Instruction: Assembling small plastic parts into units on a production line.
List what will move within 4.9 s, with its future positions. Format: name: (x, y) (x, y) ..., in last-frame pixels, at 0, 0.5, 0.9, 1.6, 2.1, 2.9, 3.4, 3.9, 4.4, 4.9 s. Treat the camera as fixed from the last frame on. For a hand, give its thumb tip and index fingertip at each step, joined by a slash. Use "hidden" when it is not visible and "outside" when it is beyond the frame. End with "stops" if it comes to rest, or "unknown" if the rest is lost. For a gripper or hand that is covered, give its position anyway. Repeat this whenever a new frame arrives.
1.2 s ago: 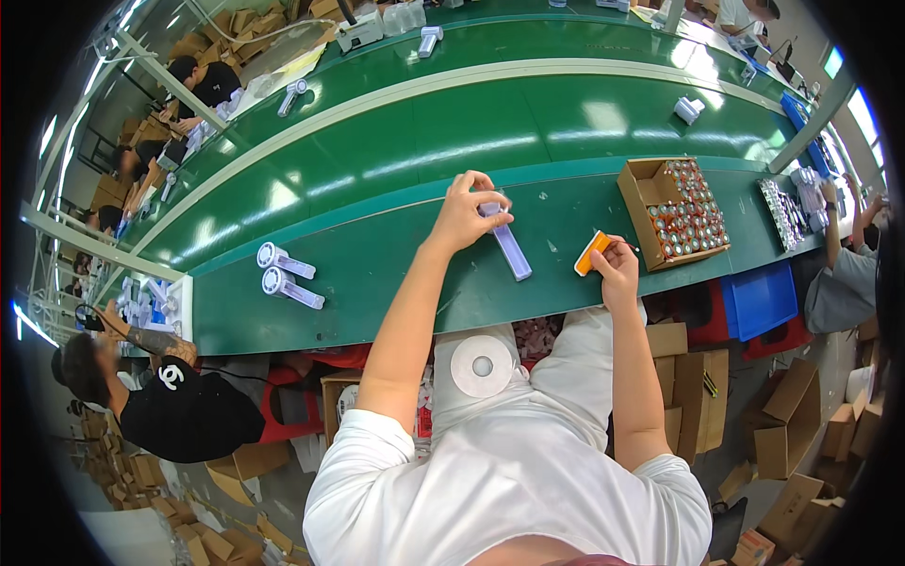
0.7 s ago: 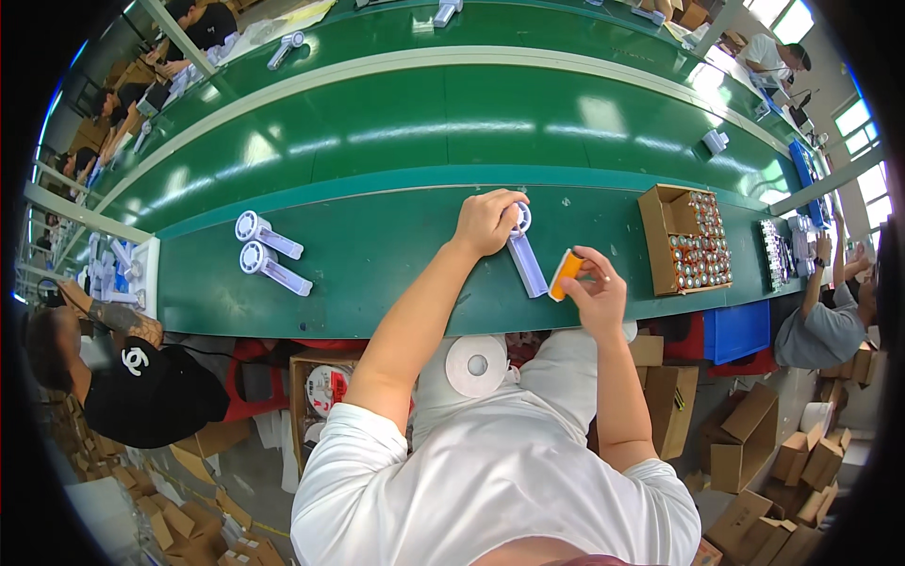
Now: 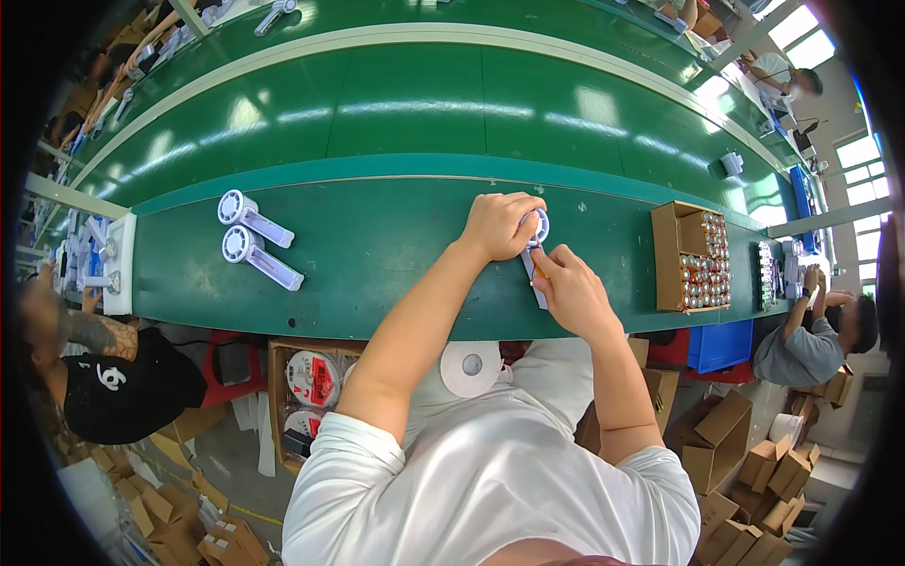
lavender handheld fan housing: (534, 252) (538, 257) (527, 202) (668, 139) stops
orange cylindrical battery: (539, 269) (541, 270) (542, 227) (666, 149) stops
lavender handheld fan housing: (253, 219) (253, 219) (253, 219) (253, 219) (253, 219) (253, 219) (253, 219) (281, 211) (596, 246) (588, 232)
orange cylindrical battery: hidden hidden hidden hidden hidden (618, 300) (583, 288) (617, 286) (616, 290) (613, 238)
left hand: (535, 215)/(540, 211) (539, 217)/(546, 213) (514, 182)/(511, 157) (516, 193)/(521, 193) (511, 190)/(515, 190) (591, 272)/(612, 288) (512, 305)/(500, 273) (326, 210)/(315, 208) (570, 312)/(575, 293) (484, 383)/(484, 346)
right hand: (538, 279)/(536, 251) (547, 283)/(551, 260) (534, 235)/(543, 221) (615, 282)/(616, 280) (674, 254)/(678, 255) (664, 271)/(656, 262) (608, 269)/(586, 266) (628, 268)/(621, 264) (628, 272)/(620, 268) (596, 230)/(608, 233)

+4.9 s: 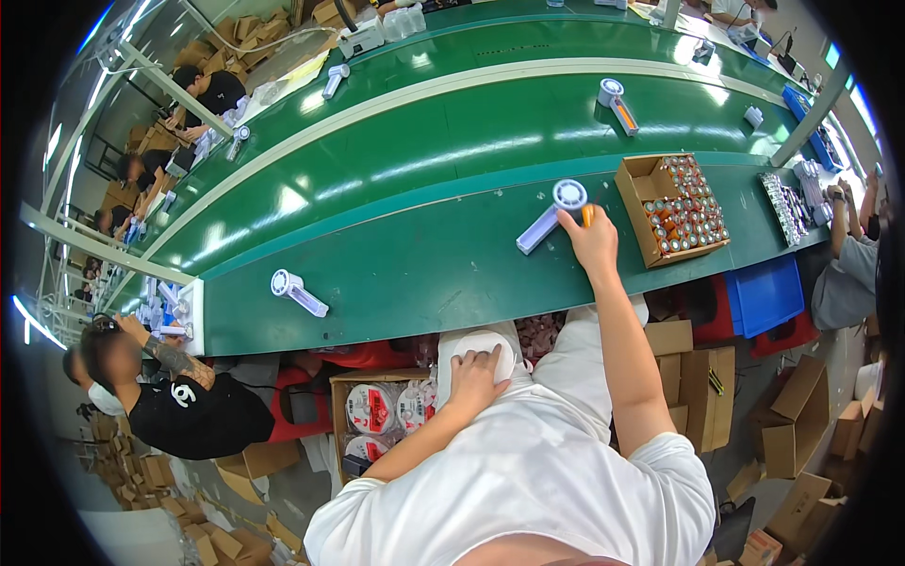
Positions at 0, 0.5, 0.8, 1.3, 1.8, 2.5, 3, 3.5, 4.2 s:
orange cylindrical battery: (587, 215) (619, 241) (588, 305) (535, 369) (595, 305) (553, 316) (589, 285) (609, 234) (582, 259)
white tape roll: (484, 357) (500, 360) (492, 292) (485, 279) (471, 275) (501, 281) (512, 310) (488, 358) (493, 356)
left hand: (506, 382)/(498, 346) (505, 390)/(484, 329) (517, 339)/(484, 271) (466, 273)/(480, 264) (478, 287)/(459, 250) (523, 329)/(513, 266) (540, 353)/(546, 299) (503, 394)/(504, 363) (534, 231)/(540, 216)
right hand: (565, 212)/(583, 213) (601, 230)/(601, 235) (553, 300)/(551, 290) (521, 350)/(517, 345) (586, 315)/(583, 305) (545, 320)/(553, 292) (588, 283)/(603, 268) (612, 228)/(613, 217) (584, 261)/(580, 235)

